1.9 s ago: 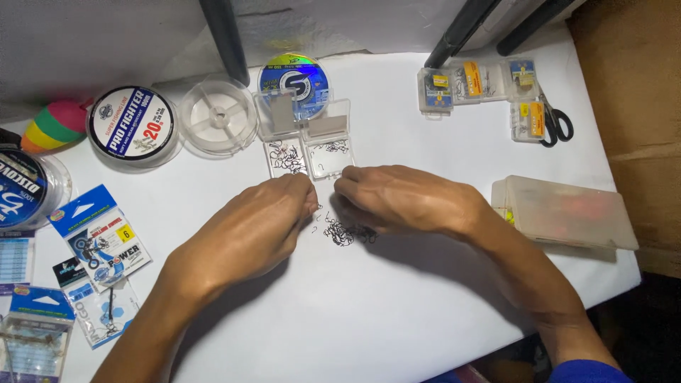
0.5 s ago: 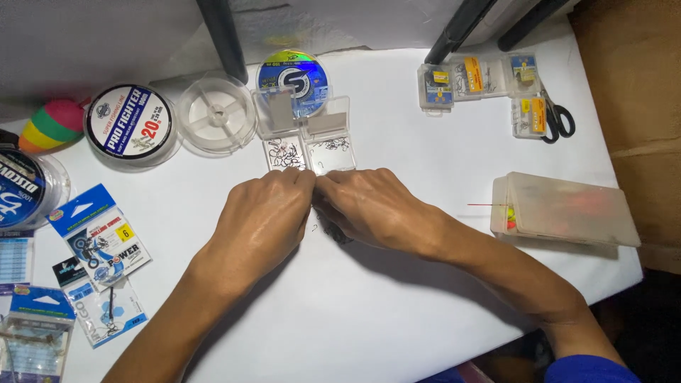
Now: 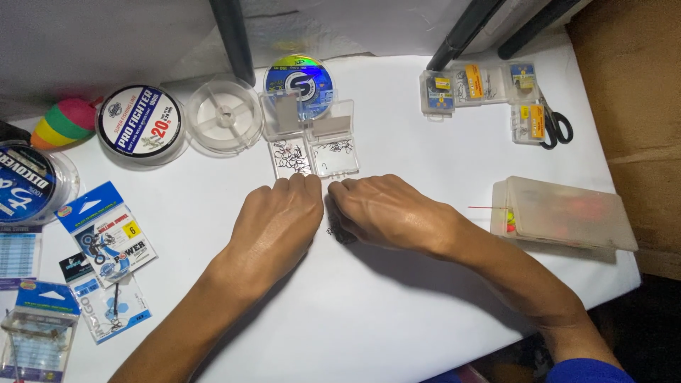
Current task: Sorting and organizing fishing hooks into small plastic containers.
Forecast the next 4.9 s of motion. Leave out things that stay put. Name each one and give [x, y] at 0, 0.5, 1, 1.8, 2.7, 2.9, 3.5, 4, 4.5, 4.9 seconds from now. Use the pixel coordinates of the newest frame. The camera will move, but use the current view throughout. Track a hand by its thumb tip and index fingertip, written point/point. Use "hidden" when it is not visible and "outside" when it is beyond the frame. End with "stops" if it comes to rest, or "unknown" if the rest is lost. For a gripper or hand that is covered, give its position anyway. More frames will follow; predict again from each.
left hand: [296, 199]/[300, 205] [315, 183]/[312, 186] [298, 212]/[298, 212] [303, 213]/[306, 215] [315, 161]/[315, 160] [304, 201]/[298, 210] [298, 228]/[302, 228] [304, 236]/[305, 233] [325, 155]/[327, 149] [345, 202]/[341, 199]
right hand: [353, 217]/[348, 208] [377, 170]/[359, 161] [356, 212]/[343, 205] [361, 204]/[346, 196] [356, 211]/[342, 205] [356, 201]/[341, 193] [387, 212]/[378, 201] [378, 232]/[372, 214] [378, 206]/[377, 202] [364, 197]/[365, 196]

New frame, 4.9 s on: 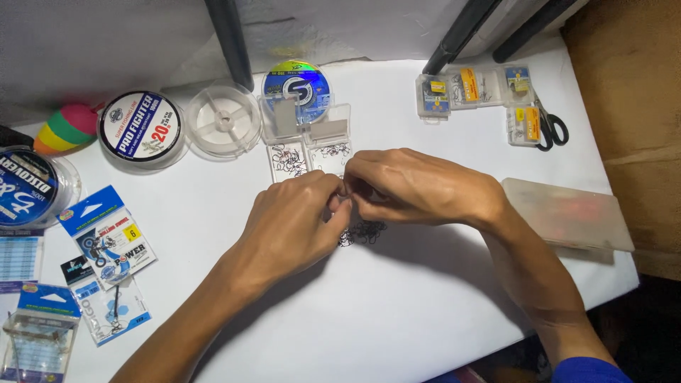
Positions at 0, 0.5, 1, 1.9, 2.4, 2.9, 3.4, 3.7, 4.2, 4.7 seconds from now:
left hand: [342, 205]/[339, 202] [289, 161]/[289, 163] [320, 222]/[318, 224] [317, 167]/[321, 168] [324, 182]/[327, 178] [333, 199]/[333, 196] [333, 200]/[336, 198] [316, 204]/[321, 199] [321, 167]/[324, 164] [318, 170]/[320, 167]
right hand: [361, 199]/[362, 199] [357, 222]/[354, 212] [355, 226]/[346, 215] [358, 162]/[348, 161] [371, 184]/[365, 180] [371, 202]/[360, 198] [361, 161]/[356, 157] [363, 173]/[353, 165] [350, 182]/[341, 175] [353, 158]/[341, 154]

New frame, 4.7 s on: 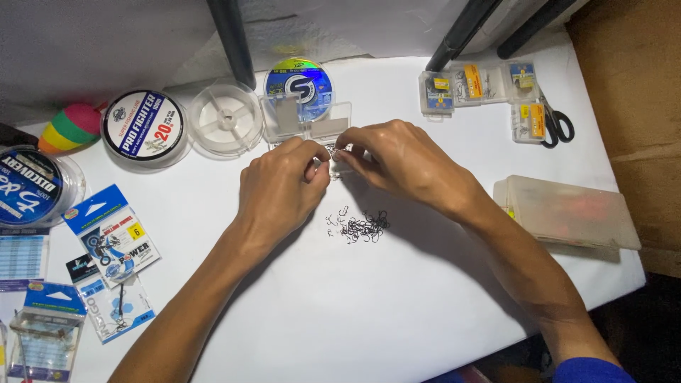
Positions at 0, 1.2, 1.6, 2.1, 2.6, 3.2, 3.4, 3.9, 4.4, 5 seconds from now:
left hand: [319, 167]/[322, 165] [314, 207]/[318, 203] [307, 211]/[313, 206] [293, 212]/[303, 208] [302, 205]/[304, 192] [311, 163]/[313, 162] [312, 165]/[314, 163] [309, 165]/[311, 159] [314, 161]/[318, 158] [313, 166]/[315, 163]
right hand: [354, 155]/[343, 151] [380, 208]/[363, 201] [380, 200]/[358, 194] [378, 194]/[354, 185] [366, 182]/[350, 170] [350, 161]/[345, 155] [348, 163]/[345, 157] [338, 168]/[338, 156] [339, 161]/[335, 155] [341, 169]/[336, 159]

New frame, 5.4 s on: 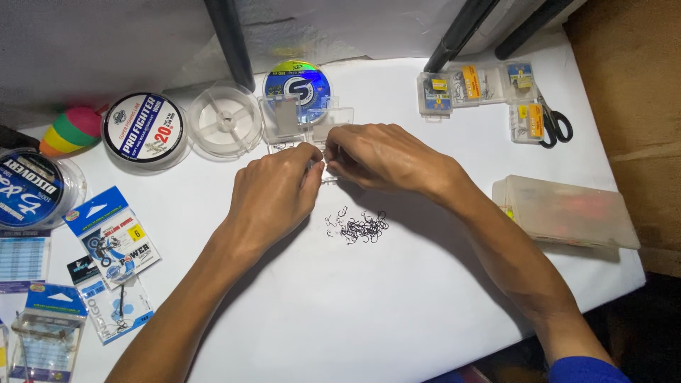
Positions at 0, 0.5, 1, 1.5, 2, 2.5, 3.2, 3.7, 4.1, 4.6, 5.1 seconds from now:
left hand: [312, 165]/[313, 163] [322, 162]/[324, 159] [281, 144]/[282, 144] [309, 213]/[317, 207] [307, 223]/[329, 181] [314, 202]/[322, 200] [327, 152]/[318, 156] [316, 150]/[318, 159] [312, 153]/[321, 152] [326, 175]/[326, 178] [318, 159]/[314, 166]
right hand: [343, 166]/[337, 158] [341, 158]/[335, 153] [308, 151]/[301, 147] [363, 182]/[355, 167] [368, 169]/[359, 165] [383, 194]/[377, 177] [352, 211]/[342, 205] [352, 207]/[343, 204] [354, 204]/[344, 201] [360, 166]/[355, 162] [357, 148]/[353, 142]

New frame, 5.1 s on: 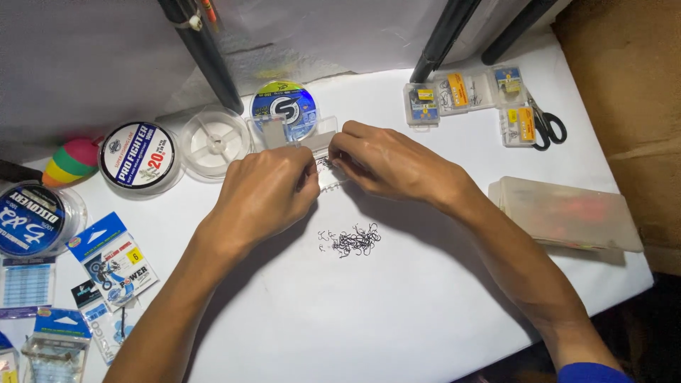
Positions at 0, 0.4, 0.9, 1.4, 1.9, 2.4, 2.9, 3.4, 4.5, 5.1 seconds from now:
left hand: [307, 177]/[304, 184] [306, 176]/[300, 184] [299, 233]/[302, 231] [305, 240]/[315, 242] [302, 177]/[299, 190] [301, 195]/[297, 206] [296, 244]/[310, 239] [304, 244]/[306, 236] [317, 205]/[320, 208] [336, 212]/[339, 206]
right hand: [346, 164]/[341, 158] [337, 174]/[334, 167] [351, 241]/[341, 229] [361, 220]/[348, 209] [344, 236]/[333, 228] [361, 182]/[348, 174] [369, 218]/[360, 211] [359, 214]/[360, 209] [365, 185]/[355, 185] [363, 185]/[351, 180]

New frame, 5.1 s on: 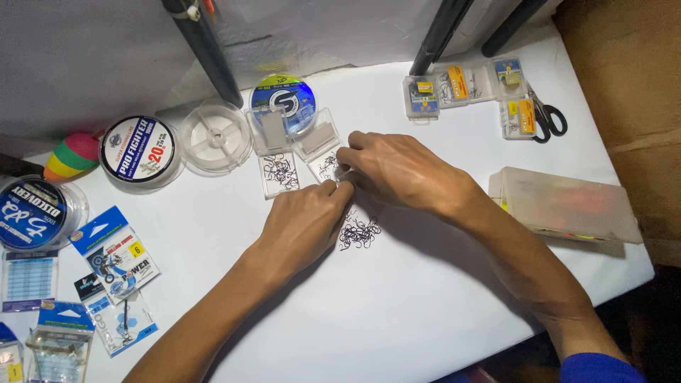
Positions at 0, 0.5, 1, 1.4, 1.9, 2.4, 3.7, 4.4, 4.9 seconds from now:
left hand: [337, 202]/[341, 197] [331, 209]/[335, 203] [273, 187]/[268, 183] [313, 225]/[321, 224] [311, 194]/[309, 197] [306, 239]/[315, 241] [333, 230]/[336, 220] [356, 233]/[354, 230] [339, 286]/[343, 257]
right hand: [365, 175]/[353, 170] [369, 185]/[364, 178] [381, 194]/[366, 194] [357, 170]/[347, 154] [363, 213]/[358, 207] [359, 220]/[357, 217] [349, 163]/[340, 152] [382, 232]/[371, 221] [371, 260]/[354, 242]

